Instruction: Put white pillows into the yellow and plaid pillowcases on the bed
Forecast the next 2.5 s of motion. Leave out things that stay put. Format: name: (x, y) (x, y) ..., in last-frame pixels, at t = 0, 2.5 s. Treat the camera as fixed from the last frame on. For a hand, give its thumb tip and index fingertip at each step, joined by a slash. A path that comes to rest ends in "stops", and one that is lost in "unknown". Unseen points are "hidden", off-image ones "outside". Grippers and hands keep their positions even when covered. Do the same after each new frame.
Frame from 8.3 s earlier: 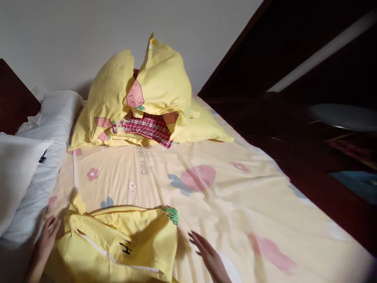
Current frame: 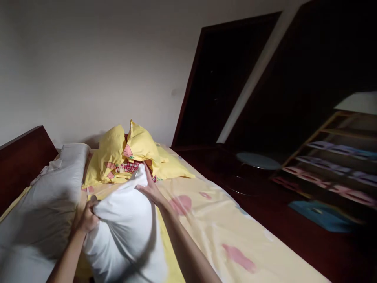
white pillow with black tag: (127, 232) (151, 252)
right hand: (135, 189)/(137, 166) (142, 235)/(140, 208)

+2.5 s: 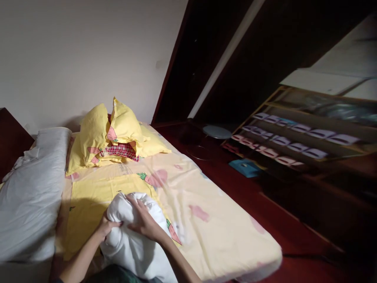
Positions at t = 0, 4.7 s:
white pillow with black tag: (138, 240) (156, 190)
left hand: (123, 222)/(120, 211) (93, 228)/(94, 229)
right hand: (129, 225)/(126, 197) (144, 192)/(129, 179)

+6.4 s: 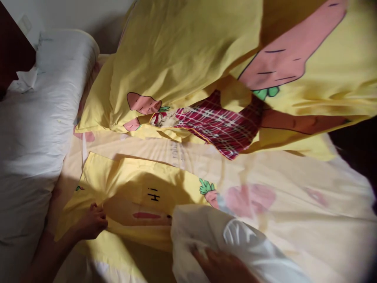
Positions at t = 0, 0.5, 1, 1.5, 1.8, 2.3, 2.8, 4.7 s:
yellow carrot-print pillowcase with "Hi": (135, 220) (118, 188) (119, 189) (116, 191) (120, 187) (119, 185) (115, 188) (99, 207)
white pillow with black tag: (230, 248) (190, 242) (200, 249) (202, 247) (197, 248) (216, 261) (218, 266) (215, 272)
left hand: (105, 226)/(102, 231) (109, 204)/(113, 200) (102, 192)/(108, 191) (115, 195)/(112, 201) (122, 197)/(119, 202) (121, 195)/(120, 201) (118, 197)/(119, 203) (112, 250)/(111, 250)
right hand: (211, 255)/(189, 246) (132, 217)/(123, 204) (126, 219)/(121, 205) (134, 206)/(130, 196) (115, 215)/(112, 202) (146, 210)/(150, 191) (142, 215)/(139, 199) (145, 272)/(132, 254)

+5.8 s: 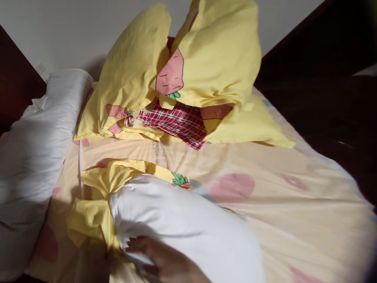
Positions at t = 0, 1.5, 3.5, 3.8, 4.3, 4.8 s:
yellow carrot-print pillowcase with "Hi": (100, 208) (99, 186) (99, 194) (90, 212) (87, 214) (87, 226)
white pillow with black tag: (188, 230) (176, 228) (174, 234) (180, 215) (166, 213) (167, 237)
left hand: (113, 252)/(110, 264) (115, 179)/(121, 174) (118, 193)/(120, 186) (113, 257)/(111, 263) (128, 248)/(125, 254) (117, 270)/(118, 272)
right hand: (135, 252)/(121, 239) (134, 197)/(132, 189) (163, 259)/(151, 247) (155, 230)/(153, 214) (131, 233)/(132, 228) (134, 277)/(132, 279)

